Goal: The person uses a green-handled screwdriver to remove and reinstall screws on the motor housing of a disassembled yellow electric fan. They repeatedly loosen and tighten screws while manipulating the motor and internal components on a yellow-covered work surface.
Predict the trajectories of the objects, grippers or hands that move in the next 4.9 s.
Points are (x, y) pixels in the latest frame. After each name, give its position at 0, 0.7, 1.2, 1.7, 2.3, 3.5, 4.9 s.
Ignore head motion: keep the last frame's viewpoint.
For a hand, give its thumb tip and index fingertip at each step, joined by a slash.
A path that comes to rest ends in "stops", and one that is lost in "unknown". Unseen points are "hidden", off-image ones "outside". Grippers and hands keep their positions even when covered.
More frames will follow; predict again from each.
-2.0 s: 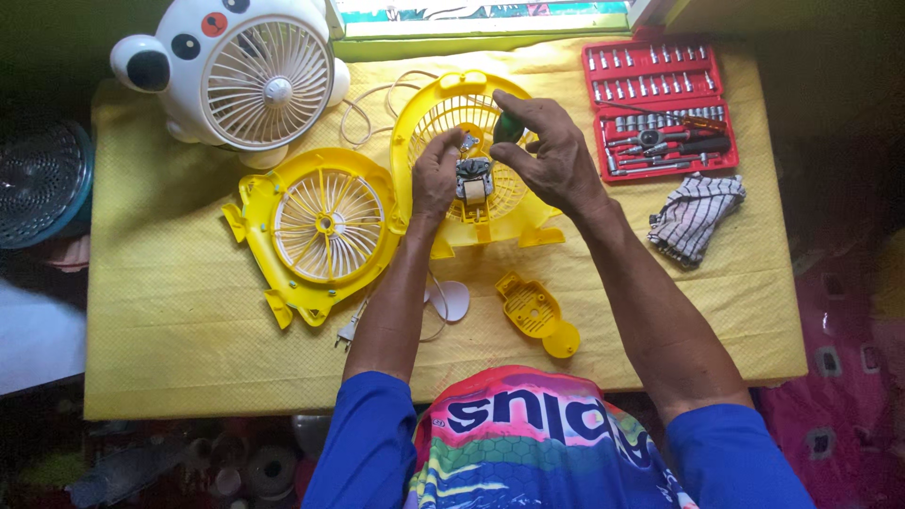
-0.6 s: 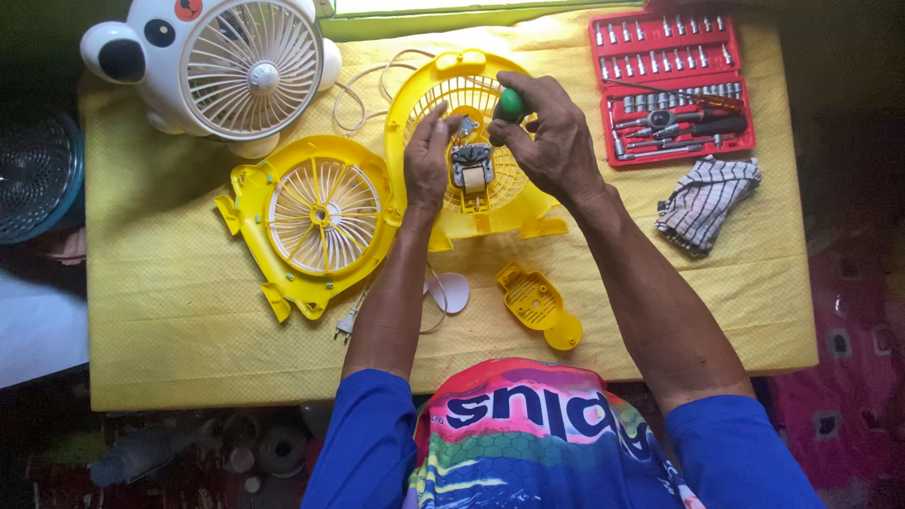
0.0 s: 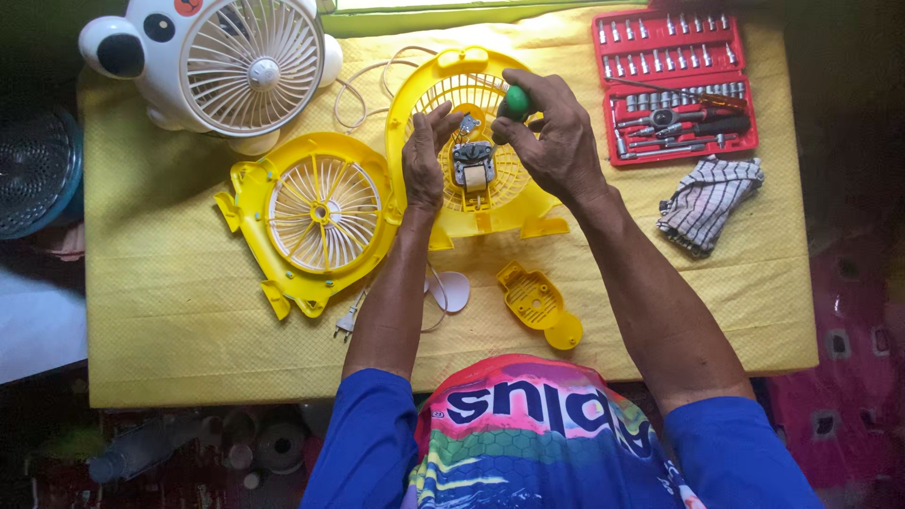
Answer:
green-handled screwdriver: (509, 112) (510, 116) (540, 140) (621, 178) (618, 191) (671, 139) (511, 118)
yellow fan housing with motor: (472, 147) (472, 145) (467, 157) (493, 165) (488, 159) (482, 149) (472, 144)
left hand: (416, 117)/(448, 105) (473, 136)/(474, 120) (488, 173)/(490, 160) (518, 202)/(509, 188) (476, 230)/(491, 206) (471, 230)/(481, 205) (497, 144)/(504, 127)
right hand: (498, 121)/(505, 75) (497, 127)/(507, 83) (545, 126)/(566, 76) (629, 164)/(654, 109) (635, 180)/(654, 131) (698, 129)/(732, 78) (514, 119)/(523, 68)

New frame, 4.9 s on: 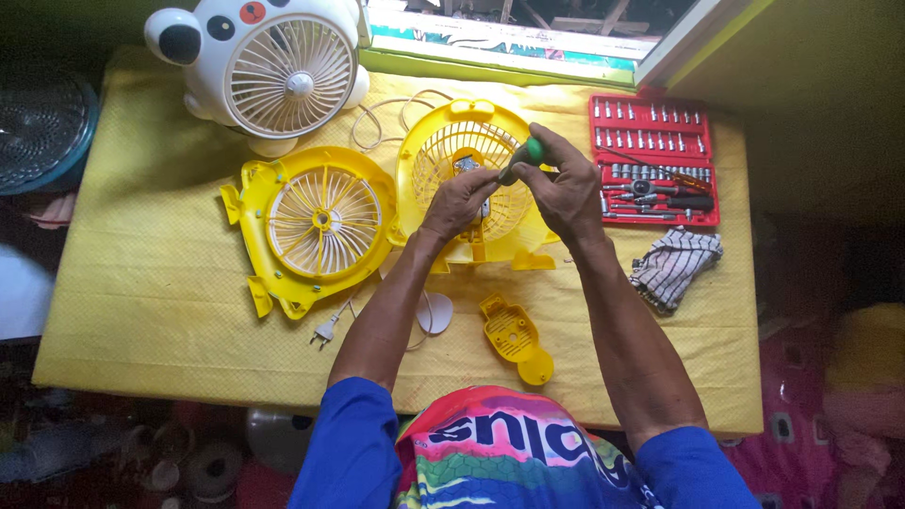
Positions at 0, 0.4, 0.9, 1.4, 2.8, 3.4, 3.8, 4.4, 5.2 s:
right hand: (519, 167)/(532, 126) (518, 169)/(522, 124) (497, 160)/(523, 127) (500, 169)/(506, 129) (492, 166)/(517, 134) (518, 167)/(513, 138) (503, 159)/(516, 119) (492, 161)/(503, 128) (497, 164)/(512, 130)

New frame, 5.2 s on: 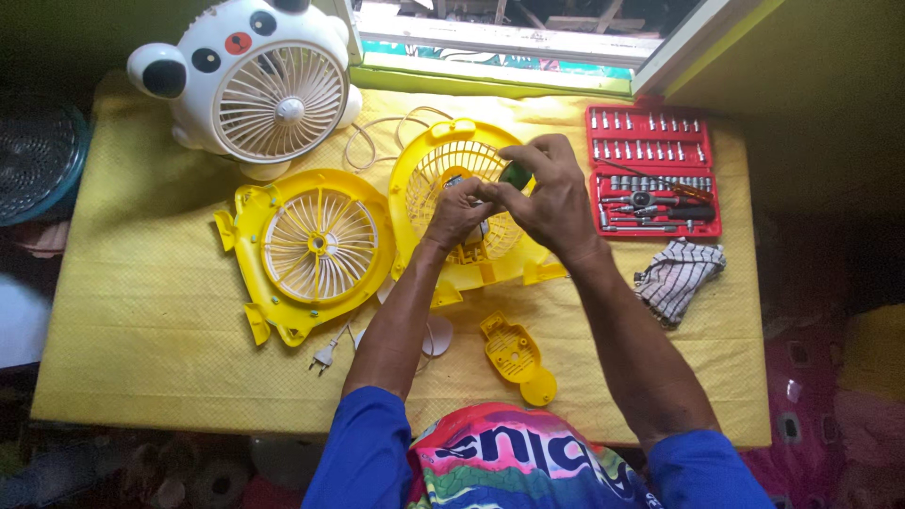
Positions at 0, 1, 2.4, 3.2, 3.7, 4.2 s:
left hand: (503, 202)/(496, 197) (503, 205)/(503, 195) (507, 206)/(493, 202) (505, 206)/(510, 180) (515, 211)/(501, 189) (506, 207)/(508, 181)

